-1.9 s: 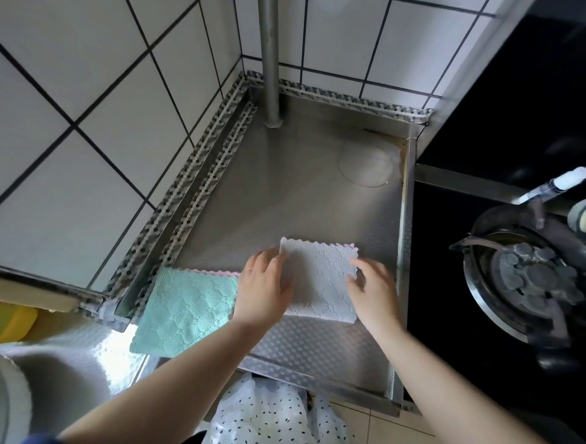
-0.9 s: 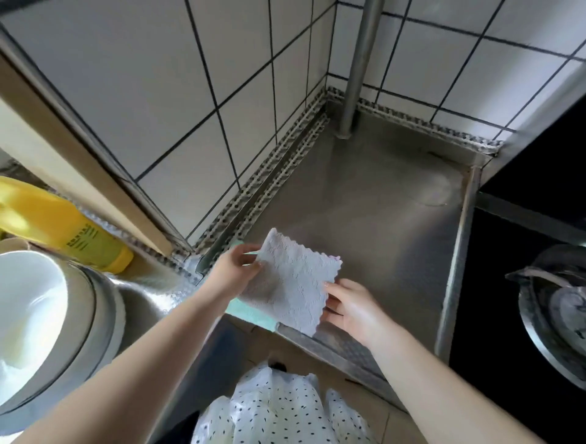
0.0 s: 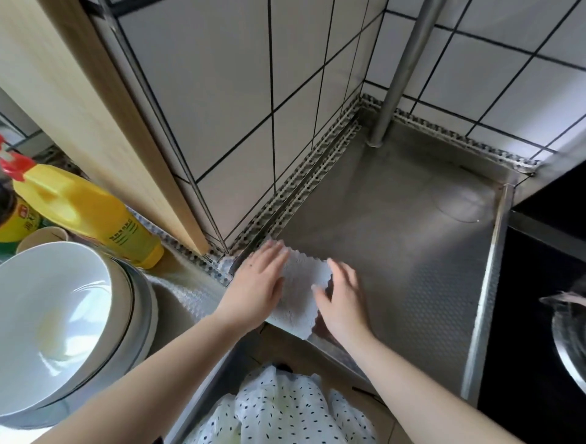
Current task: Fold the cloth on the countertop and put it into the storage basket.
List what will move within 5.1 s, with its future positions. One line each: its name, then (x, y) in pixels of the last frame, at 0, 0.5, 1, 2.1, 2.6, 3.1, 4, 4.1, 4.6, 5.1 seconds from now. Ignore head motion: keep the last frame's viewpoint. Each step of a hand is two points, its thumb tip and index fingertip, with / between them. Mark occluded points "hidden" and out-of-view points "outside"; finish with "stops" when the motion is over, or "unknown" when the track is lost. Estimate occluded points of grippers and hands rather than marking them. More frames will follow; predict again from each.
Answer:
gray folded cloth: (295, 290) (292, 292) (290, 287) (410, 366) outside outside hidden hidden hidden hidden
left hand: (280, 276)/(286, 250) (287, 285)/(285, 255) (267, 278)/(263, 259) (398, 339)/(390, 312) outside outside unknown
right hand: (316, 283)/(330, 256) (299, 311)/(304, 274) (313, 309)/(320, 290) (439, 387)/(440, 371) outside outside unknown

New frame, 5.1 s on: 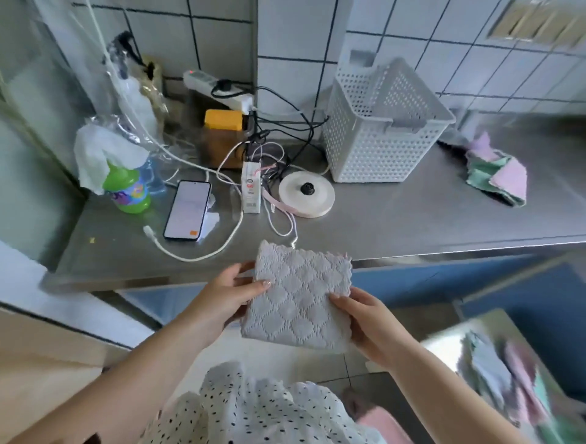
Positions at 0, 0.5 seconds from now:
gray folded cloth: (299, 297) (355, 214)
left hand: (269, 283)/(267, 266) (331, 198)/(329, 186)
right hand: (328, 296)/(320, 292) (383, 213)/(371, 215)

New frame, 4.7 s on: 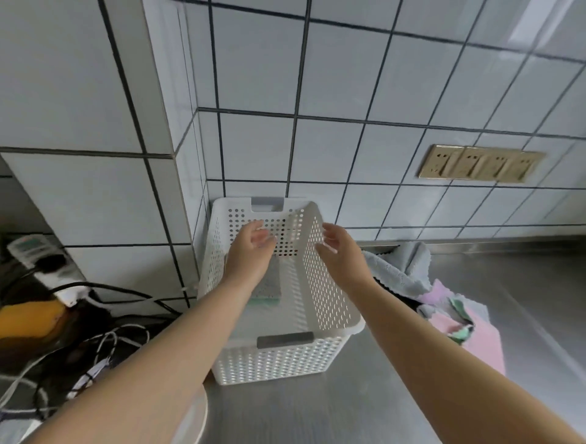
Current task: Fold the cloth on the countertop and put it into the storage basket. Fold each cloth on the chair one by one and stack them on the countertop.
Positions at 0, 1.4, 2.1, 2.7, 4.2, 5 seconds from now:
left hand: (273, 233)/(264, 217) outside outside outside outside outside

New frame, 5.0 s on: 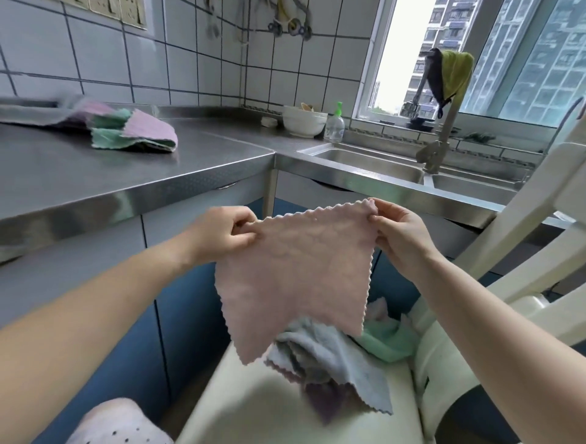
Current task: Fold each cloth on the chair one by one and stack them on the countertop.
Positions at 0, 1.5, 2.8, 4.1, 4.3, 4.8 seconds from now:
pink cloth with green backing: (298, 270) outside outside (253, 437) (251, 407) (255, 404)
left hand: (260, 236)/(254, 234) (183, 410)/(181, 382) outside outside/(243, 442) outside/(235, 419) (229, 404)/(229, 370)
right hand: (366, 221)/(360, 202) (323, 387)/(322, 392) (285, 435)/(275, 419) outside (294, 427)/(288, 437) (283, 377)/(290, 396)

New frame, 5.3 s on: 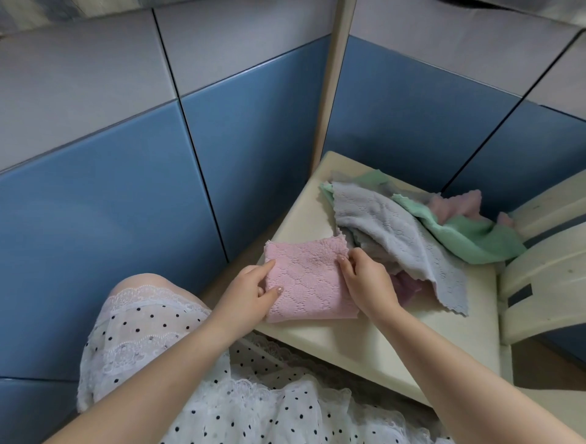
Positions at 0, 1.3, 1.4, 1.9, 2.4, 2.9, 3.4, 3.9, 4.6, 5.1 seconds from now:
pink cloth with green backing: (309, 279) (304, 282) (299, 283) (259, 209) outside outside outside outside stops
purple cloth with gray backing: (399, 237) (399, 237) (399, 237) (399, 237) (399, 237) (399, 237) (399, 237) (399, 237) (399, 237) (430, 188)
left hand: (283, 283)/(275, 252) (272, 274)/(261, 242) (263, 277)/(261, 249) (203, 201)/(205, 170) outside outside outside (132, 3)/outside (382, 267)/(385, 253) (420, 210)/(429, 204)
right hand: (340, 255)/(350, 269) (334, 285)/(344, 258) (329, 283)/(337, 259) (302, 205)/(291, 200) outside outside outside outside (417, 290)/(415, 258) (459, 206)/(447, 216)

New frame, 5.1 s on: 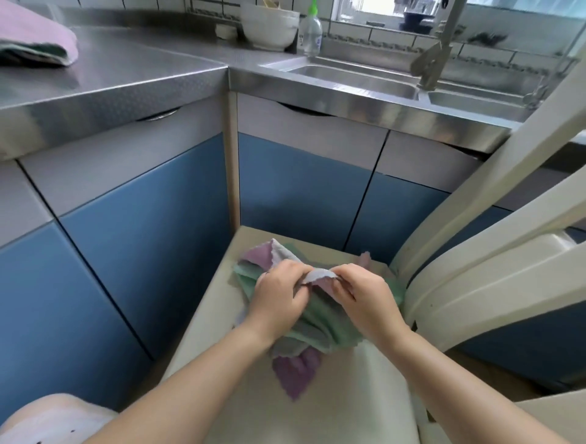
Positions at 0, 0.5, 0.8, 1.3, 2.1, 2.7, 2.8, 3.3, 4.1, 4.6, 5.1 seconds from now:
purple cloth with gray backing: (298, 270) (308, 231) (296, 193) (230, 168) outside (226, 413) (227, 409) (230, 402) (232, 400) (214, 408) (217, 423)
left hand: (304, 283)/(313, 274) (280, 180)/(288, 183) (261, 110)/(258, 117) (163, 117)/(150, 123) outside (162, 367)/(152, 342) (163, 363)/(151, 339) (167, 353)/(151, 335) (234, 398)/(223, 378) outside/(242, 439) (178, 443)/outside
right hand: (328, 277)/(328, 283) (362, 235)/(375, 243) (386, 160)/(389, 167) (379, 142)/(377, 150) (329, 415)/(327, 427) (316, 349)/(317, 351) (315, 349)/(316, 352) (316, 344)/(318, 347) (259, 396)/(261, 373) (242, 399)/(230, 394) (253, 387)/(256, 344)

